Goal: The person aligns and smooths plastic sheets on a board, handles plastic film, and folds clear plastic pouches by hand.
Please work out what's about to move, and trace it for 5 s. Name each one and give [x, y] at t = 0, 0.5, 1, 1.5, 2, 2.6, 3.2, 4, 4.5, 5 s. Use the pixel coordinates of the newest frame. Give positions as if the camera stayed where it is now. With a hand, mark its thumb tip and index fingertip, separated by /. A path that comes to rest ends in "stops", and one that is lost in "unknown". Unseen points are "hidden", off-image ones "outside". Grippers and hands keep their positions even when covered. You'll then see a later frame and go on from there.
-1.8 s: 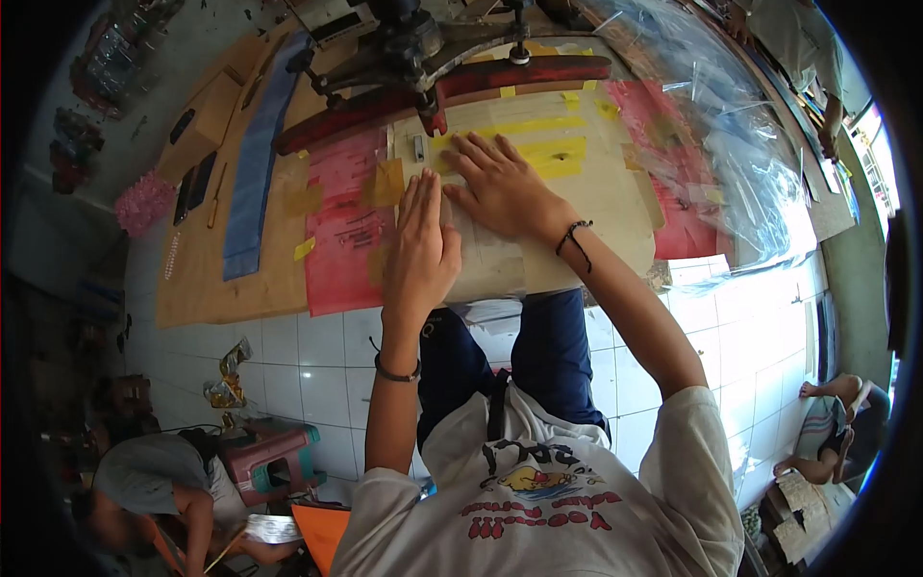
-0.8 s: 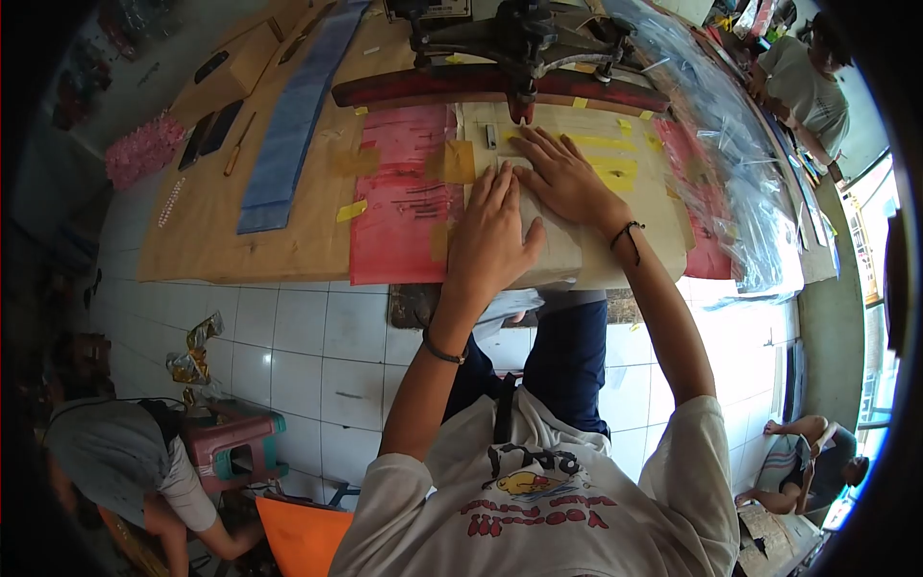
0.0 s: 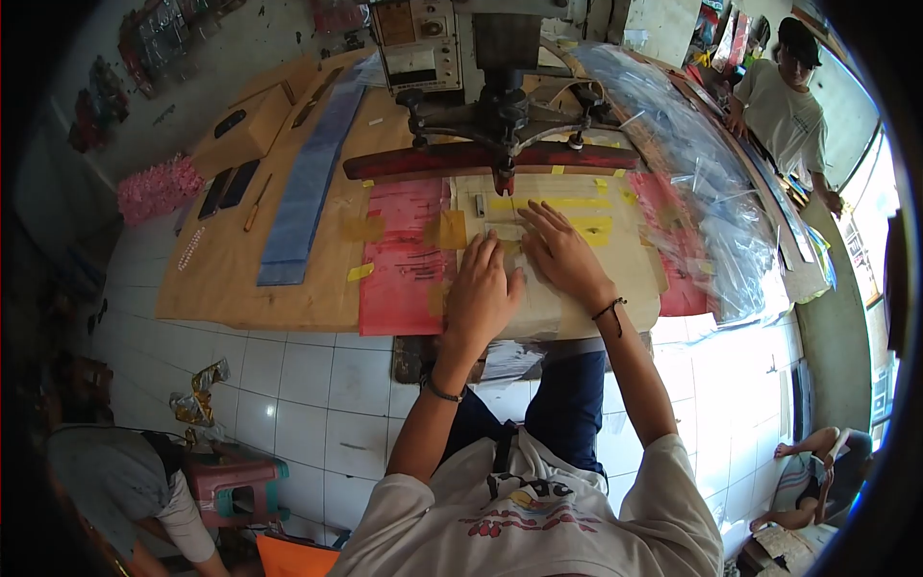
left hand: [515, 272]/[497, 240] [501, 262]/[481, 235] [497, 278]/[477, 238] [497, 280]/[498, 253] [494, 281]/[498, 254] stops
right hand: [529, 238]/[525, 212] [532, 271]/[526, 246] [532, 268]/[525, 246] [532, 268]/[526, 246] [534, 270]/[527, 247] [536, 268]/[531, 247] [536, 268]/[531, 248] [536, 271]/[528, 246] [535, 269]/[529, 246] [520, 251]/[516, 217]

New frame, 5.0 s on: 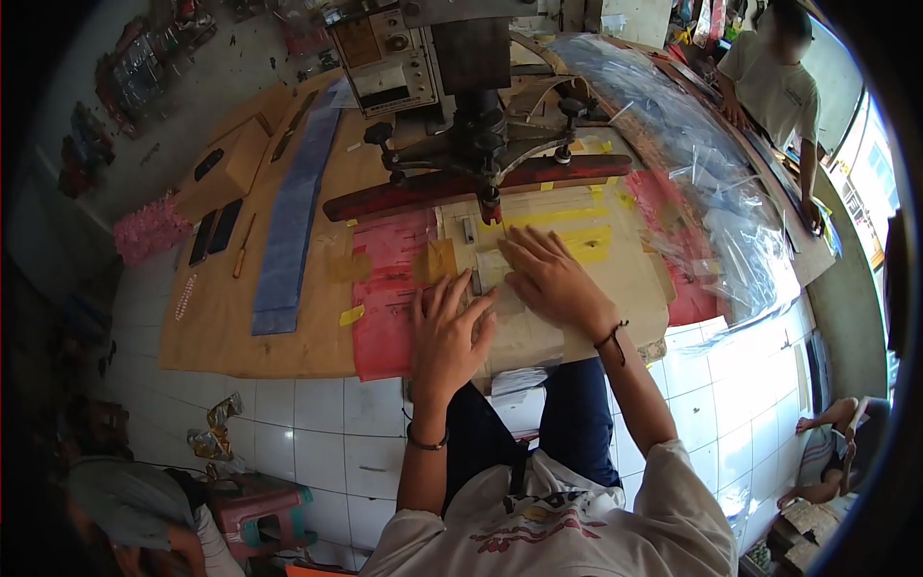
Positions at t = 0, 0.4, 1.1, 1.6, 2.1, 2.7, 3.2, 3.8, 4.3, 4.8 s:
right hand: [514, 277]/[507, 241] [516, 273]/[509, 238] [529, 320]/[517, 286] [521, 256]/[520, 240] [526, 259]/[518, 249] [502, 274]/[489, 258] [552, 285]/[544, 251] [530, 292]/[516, 260] [520, 288]/[510, 259] [519, 278]/[511, 248]

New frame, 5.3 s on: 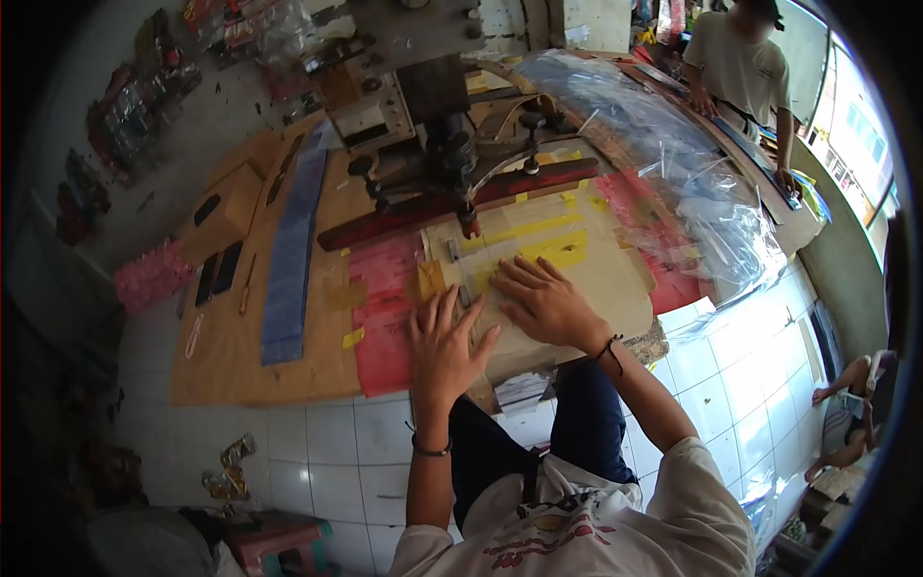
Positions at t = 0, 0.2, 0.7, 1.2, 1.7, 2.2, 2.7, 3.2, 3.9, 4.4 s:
left hand: [494, 329]/[479, 295] [495, 330]/[479, 298] [493, 327]/[477, 295] [491, 327]/[477, 294] [490, 326]/[477, 293] [489, 325]/[476, 292] [476, 326]/[472, 302] [468, 346]/[469, 326] [478, 359]/[469, 332] [478, 359]/[468, 331]
right hand: [506, 308]/[498, 276] [505, 312]/[498, 279] [504, 306]/[496, 276] [505, 307]/[496, 276] [505, 306]/[496, 276] [510, 303]/[501, 283] [512, 300]/[506, 285] [516, 309]/[513, 299] [517, 307]/[515, 300] unknown

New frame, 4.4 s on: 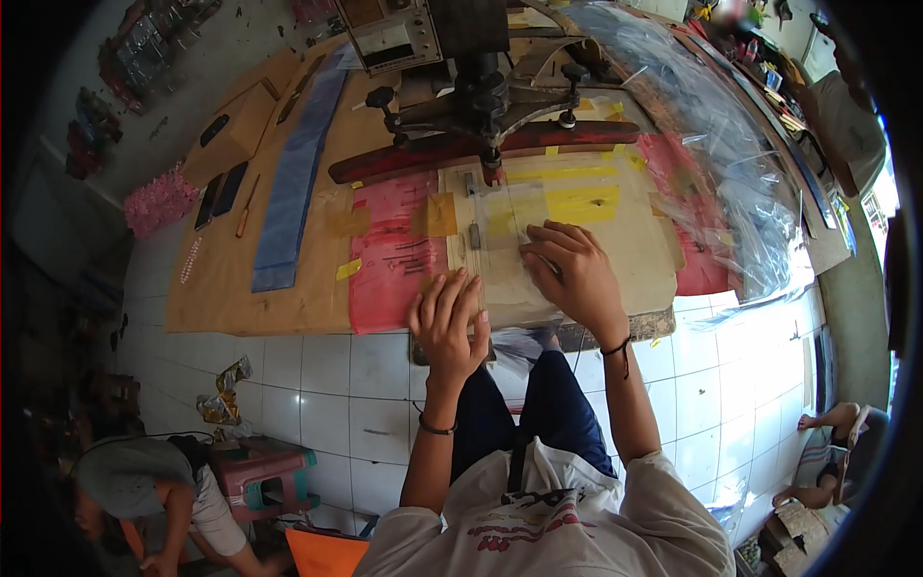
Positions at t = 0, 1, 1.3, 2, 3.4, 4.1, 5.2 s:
clear plastic pouch: [515, 251] [513, 258] [516, 258] [520, 263] [527, 259] [533, 272] [535, 284]
left hand: [481, 309]/[475, 277] [489, 302]/[478, 274] [521, 281]/[515, 256] [522, 288]/[514, 260] [525, 272]/[486, 224] [526, 246]/[488, 185] [524, 248]/[495, 198]

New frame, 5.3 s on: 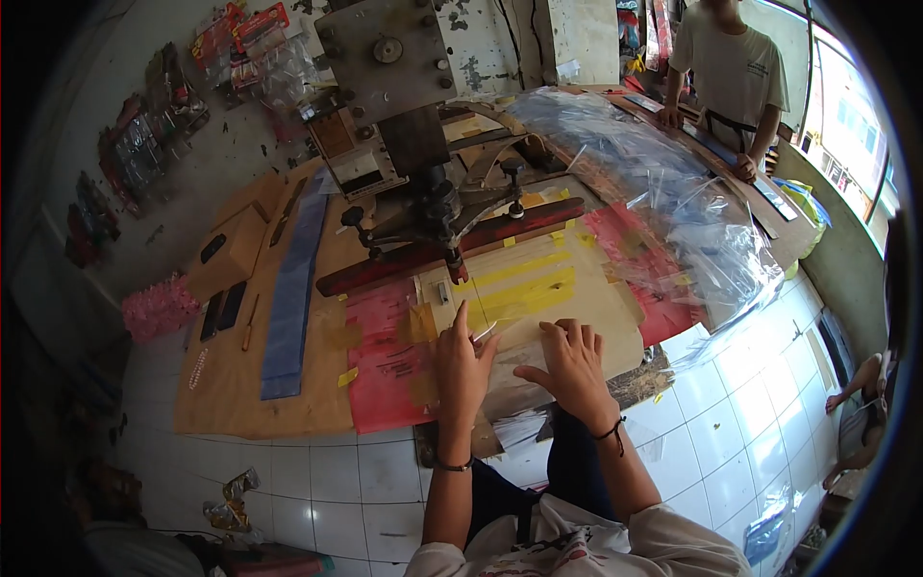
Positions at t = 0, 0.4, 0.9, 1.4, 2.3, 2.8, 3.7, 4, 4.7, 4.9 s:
left hand: [499, 340]/[463, 302] [510, 358]/[487, 319] [507, 354]/[485, 317] [511, 364]/[506, 332] [494, 339]/[505, 322] [494, 341]/[500, 322] [491, 349]/[495, 341] [483, 340]/[488, 336] [499, 348]/[489, 325] [494, 343]/[484, 318]

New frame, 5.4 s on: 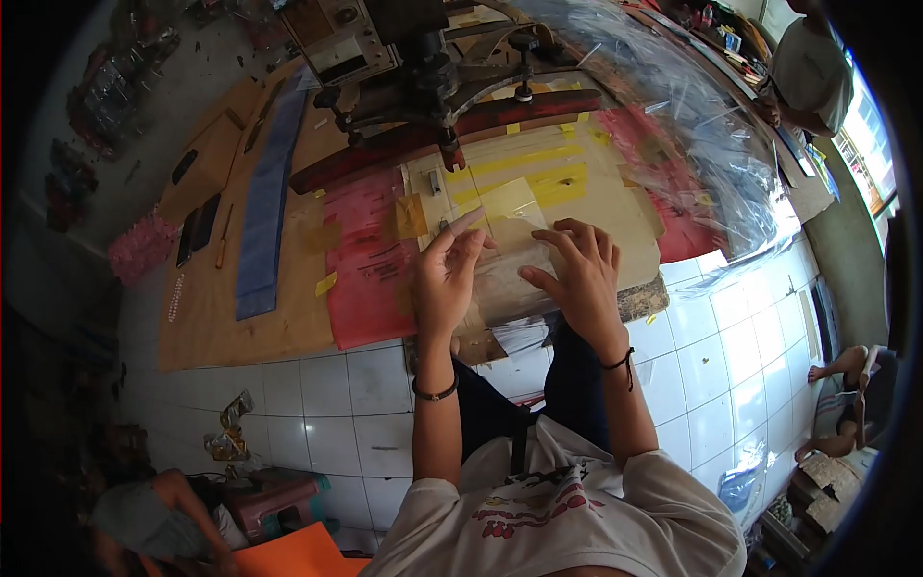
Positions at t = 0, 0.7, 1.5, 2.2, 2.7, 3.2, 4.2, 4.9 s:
clear plastic pouch: [508, 260] [511, 274] [514, 295] [506, 268] [517, 286] [523, 319] [510, 309] [496, 285]
left hand: [482, 233]/[480, 211] [500, 256]/[498, 247] [524, 341]/[515, 337] [481, 279]/[472, 259] [501, 309]/[494, 285] [523, 333]/[543, 298] [516, 332]/[511, 307] [506, 316]/[496, 288]
right hand: [525, 272]/[540, 235] [527, 273]/[540, 236] [531, 270]/[535, 254] [549, 236]/[543, 225] [554, 260]/[577, 240] [563, 323]/[590, 294] [499, 278]/[487, 229] [524, 241]/[505, 215]

